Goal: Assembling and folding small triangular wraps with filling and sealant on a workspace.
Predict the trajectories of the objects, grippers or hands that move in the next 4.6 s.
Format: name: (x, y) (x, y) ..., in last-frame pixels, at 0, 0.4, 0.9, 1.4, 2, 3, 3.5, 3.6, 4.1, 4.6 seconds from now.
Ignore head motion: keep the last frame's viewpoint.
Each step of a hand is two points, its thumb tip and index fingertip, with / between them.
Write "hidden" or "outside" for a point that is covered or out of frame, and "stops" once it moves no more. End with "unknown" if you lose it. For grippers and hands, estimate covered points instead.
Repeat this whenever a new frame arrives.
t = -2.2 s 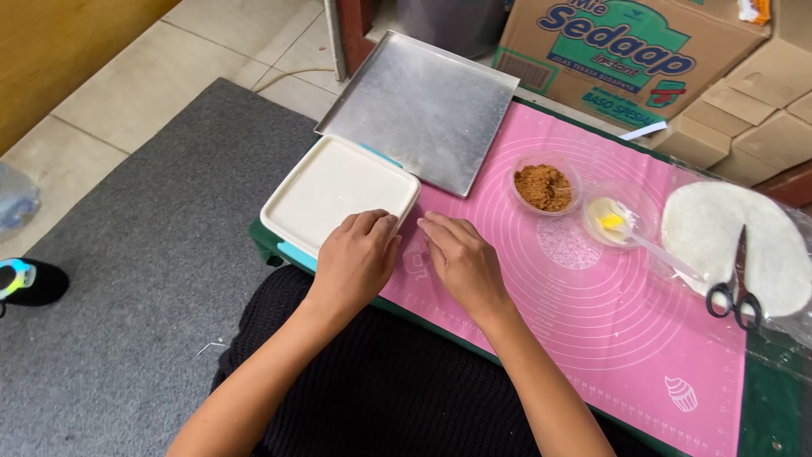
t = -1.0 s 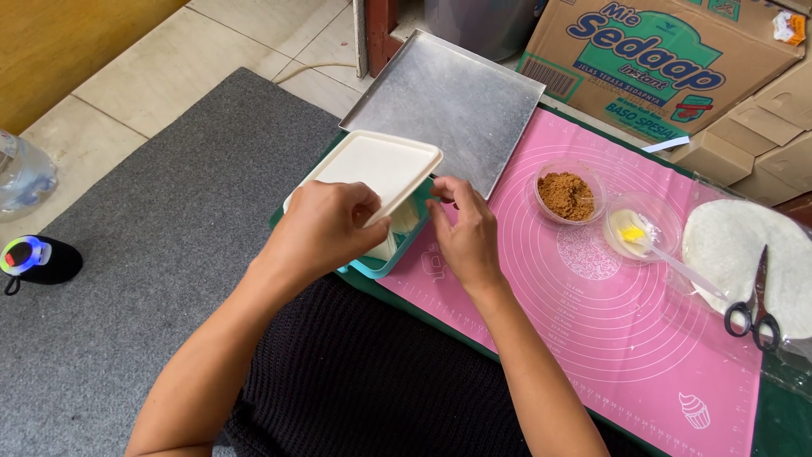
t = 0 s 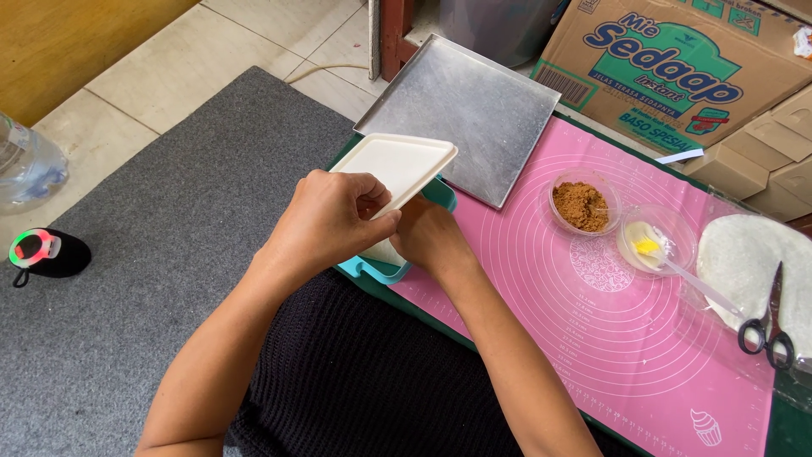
white square container lid: (391, 171) (392, 173) (392, 172) (383, 178) (388, 199) stops
triangular pastry wrapper: hidden hidden hidden (469, 212) (569, 260) (575, 285) (565, 287) (561, 285) (557, 280) (561, 288)
left hand: (398, 214)/(381, 206) (402, 219)/(385, 209) (402, 219)/(385, 209) (405, 230)/(391, 219) (419, 261)/(411, 252) (550, 287)/(548, 255) (542, 297)/(546, 287) (540, 295)/(548, 284) (540, 294)/(545, 283) (560, 208)/(551, 191)
right hand: (390, 220)/(388, 209) (380, 218)/(374, 199) (386, 214)/(388, 211) (493, 203)/(486, 196) (592, 258)/(590, 258) (600, 289)/(608, 263) (582, 279)/(587, 262) (577, 285)/(576, 267) (564, 290)/(568, 273) (636, 216)/(648, 205)

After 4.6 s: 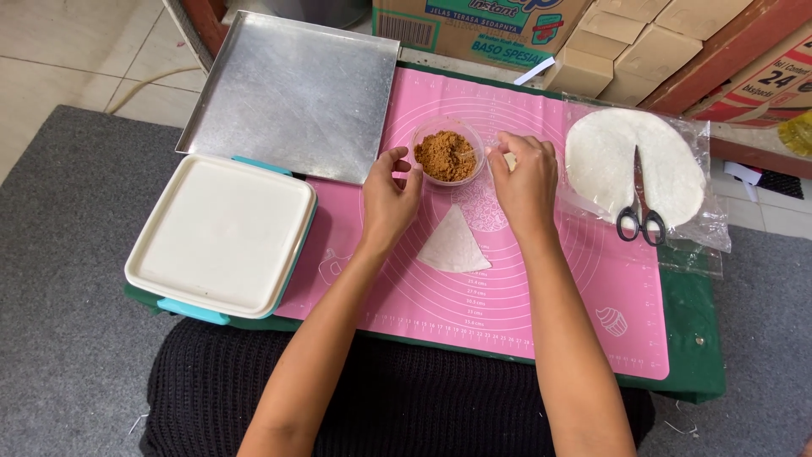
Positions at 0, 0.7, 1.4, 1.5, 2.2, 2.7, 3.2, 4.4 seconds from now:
small clear plastic spoon: (467, 152) (466, 146) (464, 147) (457, 151) (457, 154) (453, 161) (455, 153) (482, 235)
left hand: (418, 168)/(407, 152) (421, 164)/(415, 153) (426, 167)/(418, 155) (426, 167)/(418, 155) (424, 166)/(417, 154) (423, 165)/(415, 153) (422, 165)/(415, 153) (432, 202)/(429, 189)
right hand: (490, 151)/(497, 137) (490, 143)/(488, 139) (485, 145)/(482, 141) (475, 147)/(472, 143) (476, 150)/(473, 145) (472, 156)/(469, 151) (481, 148)/(477, 138) (508, 232)/(509, 222)

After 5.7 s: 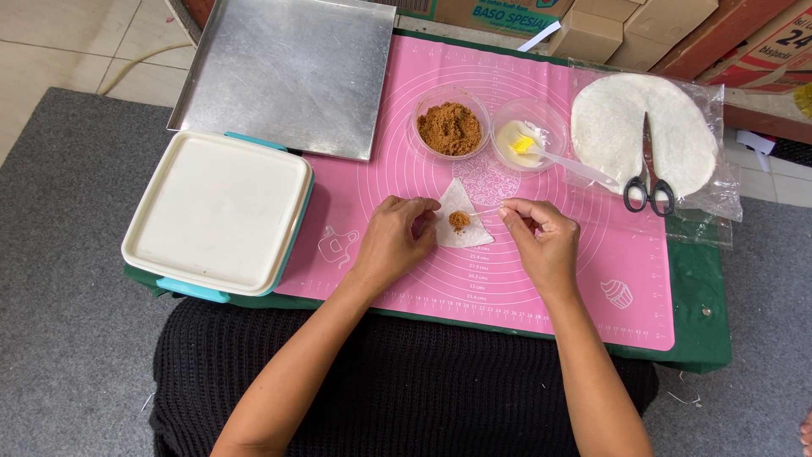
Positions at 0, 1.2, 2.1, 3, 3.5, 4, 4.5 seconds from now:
small clear plastic spoon: (480, 213) (473, 208) (490, 202) (496, 187) (477, 134) stops
right hand: (501, 211)/(501, 203) (496, 205)/(493, 202) (516, 198)/(514, 189) (528, 180)/(528, 169) (488, 134)/(492, 125) (489, 233)/(492, 234) (542, 200)/(546, 202)

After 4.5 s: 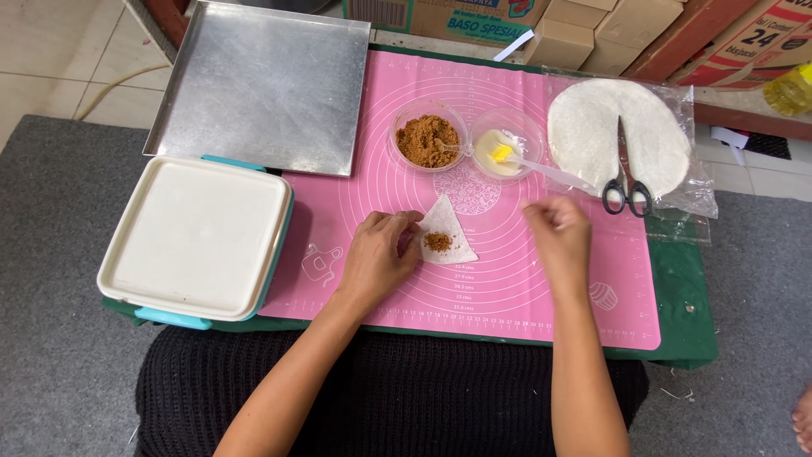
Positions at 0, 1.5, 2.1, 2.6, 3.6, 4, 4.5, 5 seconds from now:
yellow silicone brush with clear handle: (538, 168) (576, 169) (592, 170) (587, 143) (599, 162) (607, 148) (603, 146) (555, 181)
left hand: (415, 244)/(421, 220) (491, 168)/(489, 172) (494, 167)/(491, 170) (496, 167)/(493, 171) (498, 166)/(496, 170) (497, 165)/(492, 168) (494, 165)/(493, 168) (421, 212)/(421, 199)
right hand: (523, 207)/(527, 208) (603, 164)/(595, 164) (633, 153)/(621, 155) (641, 122)/(632, 122) (661, 128)/(649, 128) (686, 124)/(672, 119) (680, 132)/(668, 129) (640, 170)/(623, 169)

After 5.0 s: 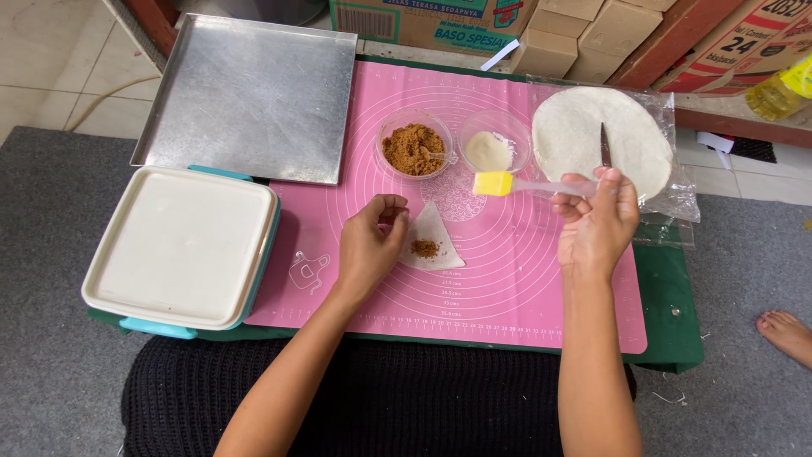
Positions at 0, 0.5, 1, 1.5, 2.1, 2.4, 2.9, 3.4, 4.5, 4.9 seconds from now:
yellow silicone brush with clear handle: (533, 187) (485, 197) (482, 196) (482, 195) (477, 197) (478, 199) (485, 196) stops
left hand: (406, 218)/(406, 206) (401, 240)/(403, 219) stops
right hand: (617, 175)/(602, 174) (553, 182)/(540, 187) (545, 181)/(534, 185) (546, 180)/(534, 184) (540, 181)/(529, 185) (541, 182)/(530, 187) (551, 183)/(540, 186) stops

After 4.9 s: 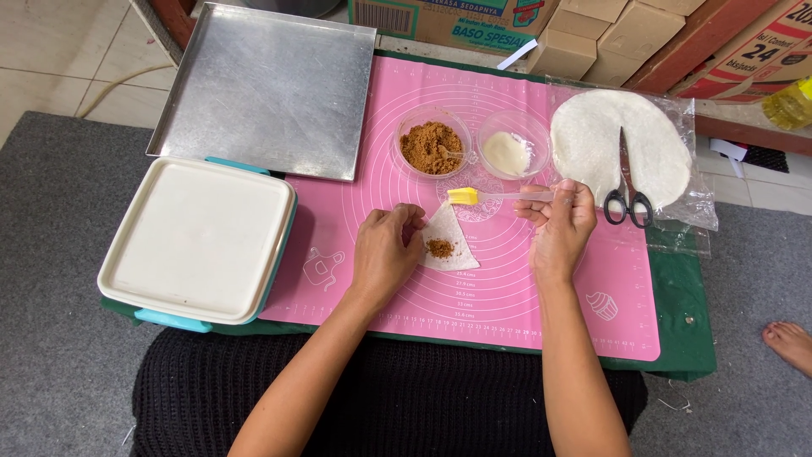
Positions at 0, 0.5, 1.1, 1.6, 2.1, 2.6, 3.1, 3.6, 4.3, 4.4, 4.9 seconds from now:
yellow silicone brush with clear handle: (502, 196) (500, 201) (501, 199) (494, 202) (505, 200) (500, 203) (566, 170) (550, 170) stops
left hand: (417, 240)/(421, 220) (417, 239)/(421, 219) (417, 238)/(421, 218) (417, 238)/(421, 218) (417, 239)/(421, 219) (417, 239)/(421, 219) (418, 240)/(420, 221) (419, 236)/(421, 219) (403, 258)/(396, 253) (407, 258)/(398, 254) (414, 257)/(408, 258)
right hand: (573, 183)/(558, 187) (570, 185)/(557, 189) (570, 185)/(559, 188) (561, 185)/(548, 189) (575, 185)/(562, 189) (570, 186)/(557, 189) (634, 179)/(624, 177) (590, 176)/(600, 169) (444, 275)/(441, 269) stops

